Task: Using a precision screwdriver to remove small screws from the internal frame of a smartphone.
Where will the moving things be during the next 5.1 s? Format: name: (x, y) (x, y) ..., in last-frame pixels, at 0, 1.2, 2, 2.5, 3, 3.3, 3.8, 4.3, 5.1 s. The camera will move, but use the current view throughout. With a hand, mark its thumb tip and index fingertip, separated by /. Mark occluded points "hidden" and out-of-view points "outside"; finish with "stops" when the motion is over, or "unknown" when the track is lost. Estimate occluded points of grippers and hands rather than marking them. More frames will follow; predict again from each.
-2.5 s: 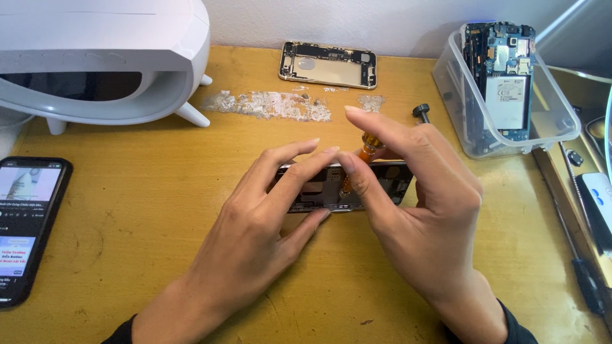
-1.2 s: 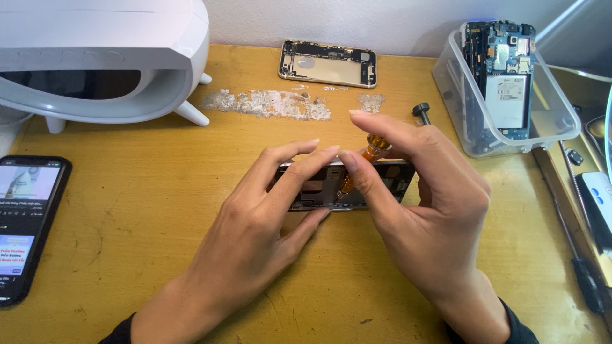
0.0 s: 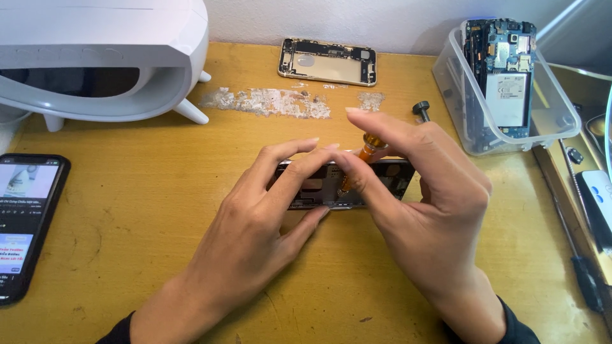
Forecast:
orange precision screwdriver: (361, 161) (360, 160) (346, 159) (350, 161) stops
left hand: (321, 208)/(334, 151) (322, 209)/(336, 149) (323, 209)/(333, 148) (323, 210)/(328, 144) (318, 209)/(327, 140) stops
right hand: (339, 153)/(359, 114) (346, 142)/(359, 108) (344, 149)/(335, 107) (343, 147)/(337, 111) (337, 149)/(345, 109) (331, 155)/(339, 109) (339, 155)/(338, 111) (349, 157)/(340, 108) (336, 163)/(342, 115)

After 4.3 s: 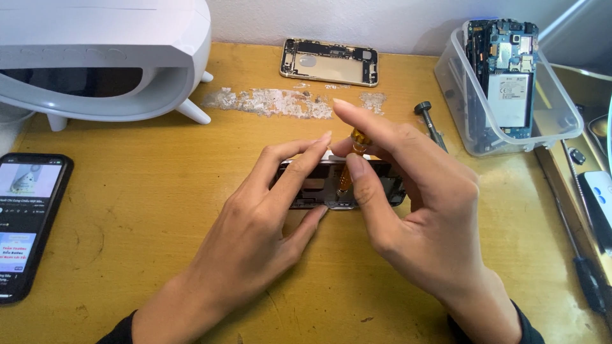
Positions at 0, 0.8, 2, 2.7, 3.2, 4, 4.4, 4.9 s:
orange precision screwdriver: (352, 161) (353, 162) (364, 160) (363, 161) (357, 165) stops
right hand: (351, 156)/(343, 108) (338, 162)/(345, 114) (357, 158)/(363, 108) (355, 158)/(360, 115) (349, 163)/(347, 123) stops

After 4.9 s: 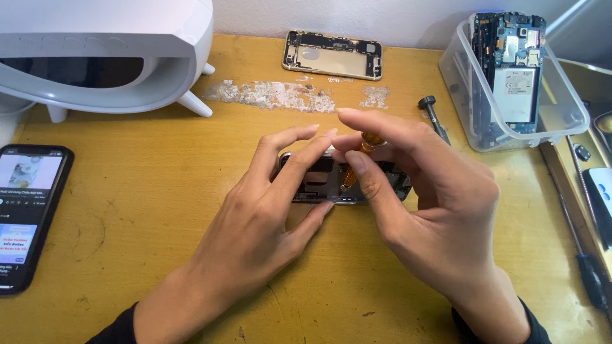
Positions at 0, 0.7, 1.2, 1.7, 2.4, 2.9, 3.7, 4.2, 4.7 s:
right hand: (351, 155)/(350, 117) (350, 156)/(349, 119) (339, 155)/(349, 108) (359, 139)/(352, 100) (350, 146)/(341, 101) (334, 152)/(343, 105) (348, 144)/(341, 98) (341, 148)/(344, 105) (351, 142)/(369, 100)

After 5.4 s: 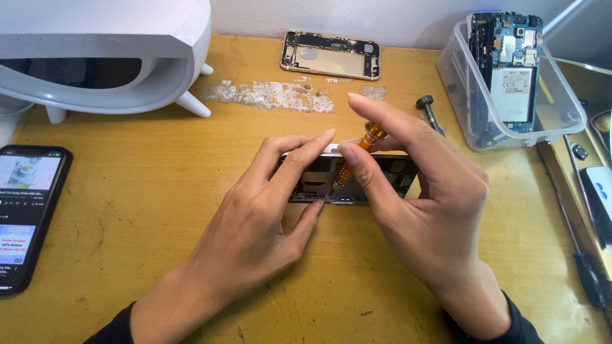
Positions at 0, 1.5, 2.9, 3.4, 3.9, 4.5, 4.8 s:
orange precision screwdriver: (357, 157) (346, 155) (344, 152) (341, 155) stops
right hand: (348, 144)/(358, 106) (326, 151)/(339, 100) (341, 144)/(333, 91) (337, 147)/(326, 100) (321, 148)/(332, 101) (345, 142)/(324, 93) (341, 143)/(323, 99)

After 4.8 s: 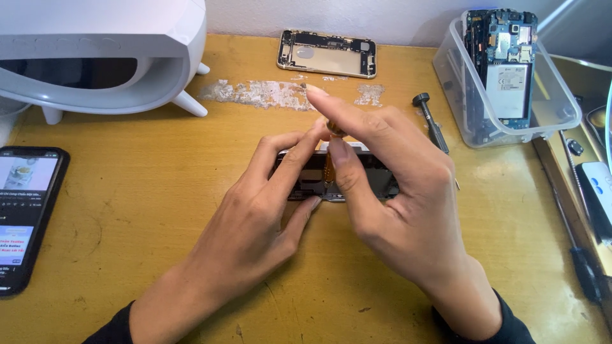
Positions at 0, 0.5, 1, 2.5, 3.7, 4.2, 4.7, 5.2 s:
orange precision screwdriver: (333, 153) (338, 154) (337, 151) (360, 143) (347, 149) (344, 149) (346, 149) (348, 145)
opened smartphone with dark internal frame: (340, 176) (342, 175) (343, 175) (373, 172) stops
left hand: (313, 199)/(321, 123) (313, 199)/(321, 124) (312, 199)/(317, 121) (316, 182)/(309, 162) stops
right hand: (335, 140)/(317, 97) (327, 141)/(323, 104) (343, 140)/(322, 92) (351, 137)/(361, 88) (333, 142)/(341, 96) (324, 142)/(338, 93) (328, 141)/(338, 99) (339, 141)/(340, 90)

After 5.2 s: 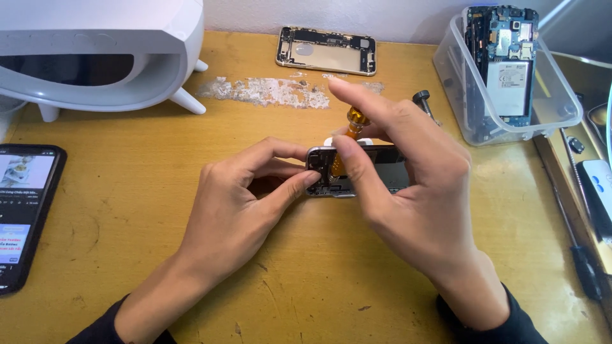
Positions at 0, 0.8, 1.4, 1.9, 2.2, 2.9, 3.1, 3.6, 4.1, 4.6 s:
orange precision screwdriver: (347, 142) (345, 145) (343, 147) (339, 149) (341, 146) (345, 143) (348, 148) (341, 147) (342, 146) (441, 103)
right hand: (338, 138)/(339, 86) (337, 137)/(337, 85) (328, 143)/(334, 87) (329, 142)/(327, 96) (340, 137)/(325, 93) (352, 134)/(339, 84) (330, 142)/(341, 98) (335, 137)/(330, 89) (320, 142)/(333, 99) (458, 69)/(512, 5)

